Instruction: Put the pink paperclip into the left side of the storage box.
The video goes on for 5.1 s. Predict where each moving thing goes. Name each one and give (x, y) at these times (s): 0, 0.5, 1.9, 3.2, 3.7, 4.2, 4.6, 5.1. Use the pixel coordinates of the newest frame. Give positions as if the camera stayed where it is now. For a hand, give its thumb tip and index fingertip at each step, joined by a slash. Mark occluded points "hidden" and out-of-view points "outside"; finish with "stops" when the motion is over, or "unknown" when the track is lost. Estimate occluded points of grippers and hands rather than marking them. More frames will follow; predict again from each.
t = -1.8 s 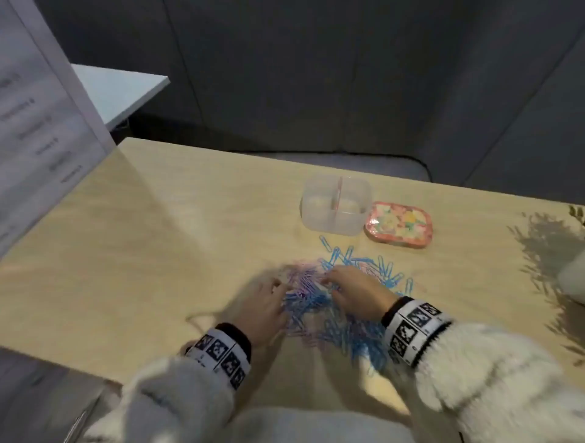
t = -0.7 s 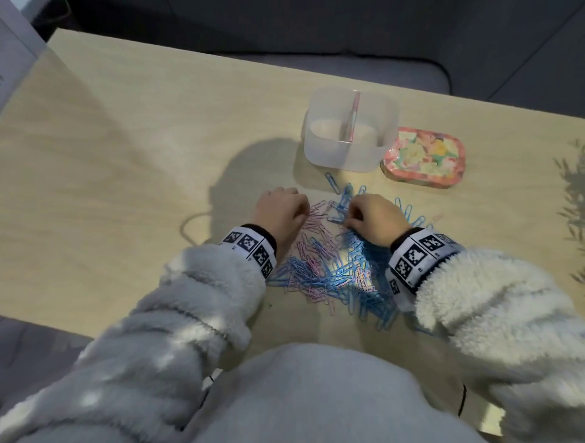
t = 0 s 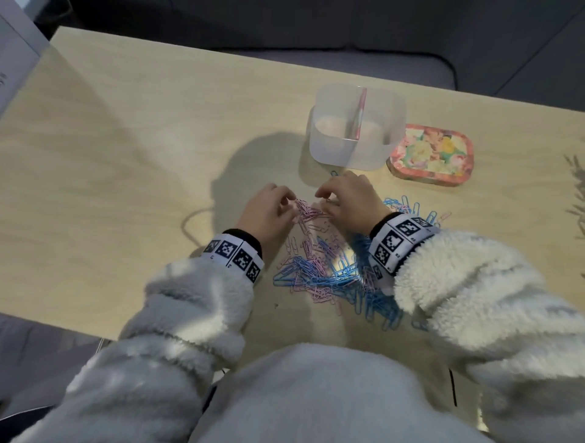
bunch of pink paperclips: hidden hidden (317, 233) (317, 233) (315, 230) (313, 230) (312, 229) (344, 108)
left hand: (298, 209)/(294, 199) (300, 215)/(298, 206) (299, 191)/(302, 190) (290, 165)/(290, 141) (303, 234)/(300, 199) (310, 242)/(307, 213) (305, 233)/(304, 225) (307, 197)/(305, 195)
right hand: (320, 201)/(316, 192) (306, 209)/(306, 205) (380, 209)/(373, 207) (342, 230)/(339, 230) (332, 242)/(332, 226) (320, 240)/(322, 222) (325, 225)/(320, 221) (345, 103)/(341, 108)

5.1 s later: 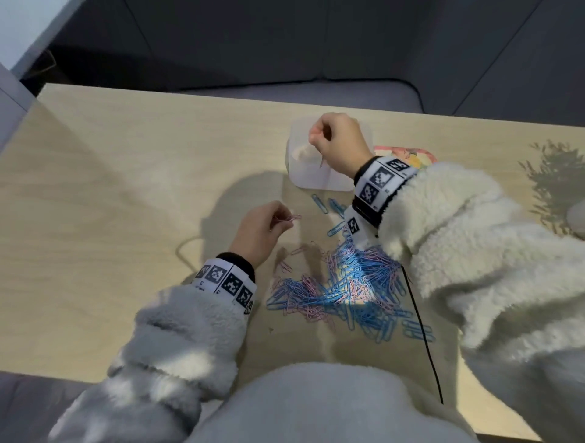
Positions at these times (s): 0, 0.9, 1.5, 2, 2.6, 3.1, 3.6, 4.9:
bunch of pink paperclips: (315, 139) (310, 158) (310, 158) (310, 158) (310, 158) (310, 158) hidden hidden
bunch of pink paperclips: hidden hidden hidden (302, 262) (298, 262) (296, 257) (316, 144) (310, 156)
left hand: (291, 221)/(289, 220) (295, 203)/(293, 204) (296, 295)/(287, 285) (294, 279)/(288, 258) (294, 282)/(287, 243) (291, 257)/(287, 254) (290, 255)/(288, 253) (290, 247)/(287, 241)
right hand: (316, 134)/(313, 139) (314, 247)/(311, 249) (318, 254)/(317, 256) (306, 275)/(312, 247) (300, 277)/(308, 253) (306, 257)/(306, 253) (313, 145)/(319, 148) (304, 261)/(319, 245)

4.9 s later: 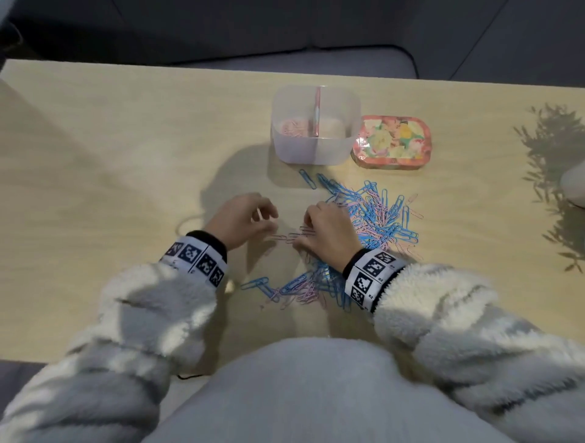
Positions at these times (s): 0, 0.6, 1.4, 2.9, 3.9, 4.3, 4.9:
bunch of pink paperclips: (292, 237) (286, 238) (292, 114) hidden hidden hidden hidden
small bunch of pink paperclips: hidden hidden hidden (304, 234) (315, 252) (294, 151) hidden
left hand: (277, 225)/(274, 219) (279, 238)/(276, 234) (285, 226)/(291, 234) (306, 240)/(305, 240) (315, 249)/(311, 245) (298, 152)/(291, 155) (324, 161)/(329, 163)
right hand: (293, 239)/(308, 222) (304, 240)/(294, 232) (294, 107)/(292, 113) (354, 211)/(346, 217) (343, 226)/(332, 222) (361, 248)/(353, 243) (383, 208)/(373, 207)

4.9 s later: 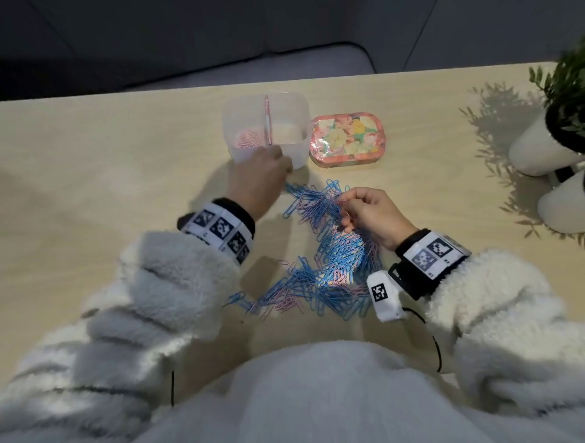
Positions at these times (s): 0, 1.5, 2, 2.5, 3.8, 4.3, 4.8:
small bunch of pink paperclips: hidden hidden hidden (268, 187) (300, 210) (292, 188) (284, 165)
left hand: (280, 168)/(287, 168) (272, 190)/(269, 202) (292, 228)/(290, 222) (268, 187)/(274, 186) (313, 192)/(314, 198) (319, 190)/(317, 183) (332, 198)/(329, 192)
right hand: (346, 205)/(336, 205) (302, 232)/(303, 232) (311, 203)/(317, 206) (315, 202)/(319, 203) (391, 178)/(386, 191) (367, 191)/(375, 200) (379, 210)/(383, 203)

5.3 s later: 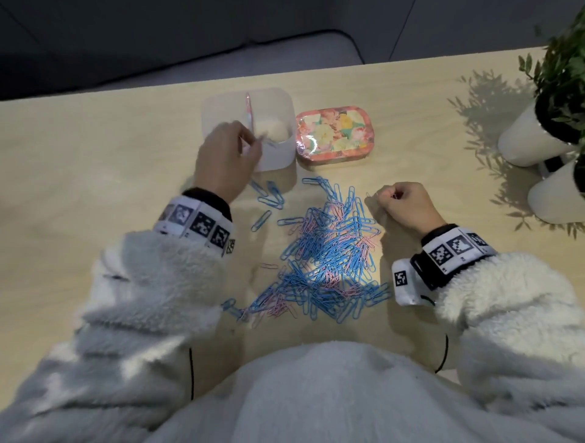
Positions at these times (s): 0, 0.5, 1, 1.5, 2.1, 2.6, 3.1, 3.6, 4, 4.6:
small bunch of pink paperclips: hidden hidden hidden (339, 213) (335, 209) (394, 199) (372, 203) (420, 205) (417, 202) (413, 197)
left hand: (258, 135)/(251, 142) (209, 114)/(221, 111) (233, 224)/(251, 223) (317, 247)/(320, 244) (309, 226)/(303, 228) (329, 207)/(339, 205) (321, 200)/(324, 198) (362, 198)/(364, 203) (373, 213)/(367, 202) (372, 209)/(365, 203)
right hand: (381, 197)/(382, 205) (311, 133)/(311, 131) (273, 110)/(266, 109) (368, 218)/(364, 217) (335, 215)/(340, 217) (402, 199)/(412, 196) (371, 210)/(370, 211) (420, 201)/(418, 202) (401, 202)/(412, 217) (394, 202)/(400, 207)

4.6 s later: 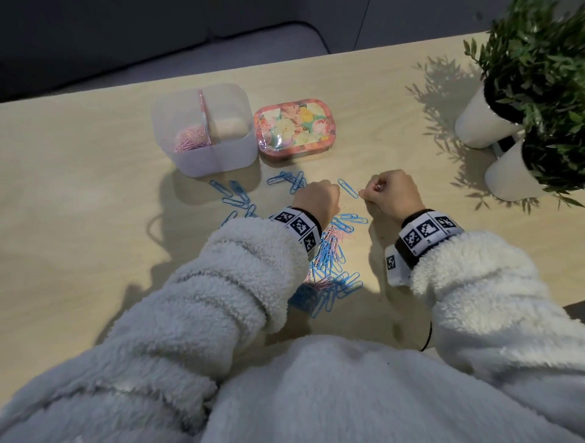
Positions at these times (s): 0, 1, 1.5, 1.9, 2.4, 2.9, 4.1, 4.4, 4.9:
small bunch of pink paperclips: (378, 186) hidden hidden hidden hidden hidden (246, 127) (176, 129) hidden
small bunch of pink paperclips: hidden (303, 225) (310, 213) (312, 211) (316, 209) hidden hidden hidden hidden
left hand: (338, 201)/(331, 195) (314, 232)/(313, 230) (316, 211)/(317, 210) (322, 216)/(319, 217) (319, 204)/(328, 202) (347, 228)/(348, 219) (166, 117)/(179, 126) (139, 137)/(157, 125) (218, 216)/(225, 216)
right hand: (359, 193)/(366, 197) (333, 206)/(336, 207) (357, 204)/(369, 211) (362, 206)/(369, 205) (360, 203)/(370, 207) (357, 214)/(359, 215) (233, 122)/(232, 125) (168, 103)/(164, 112) (306, 183)/(304, 191)

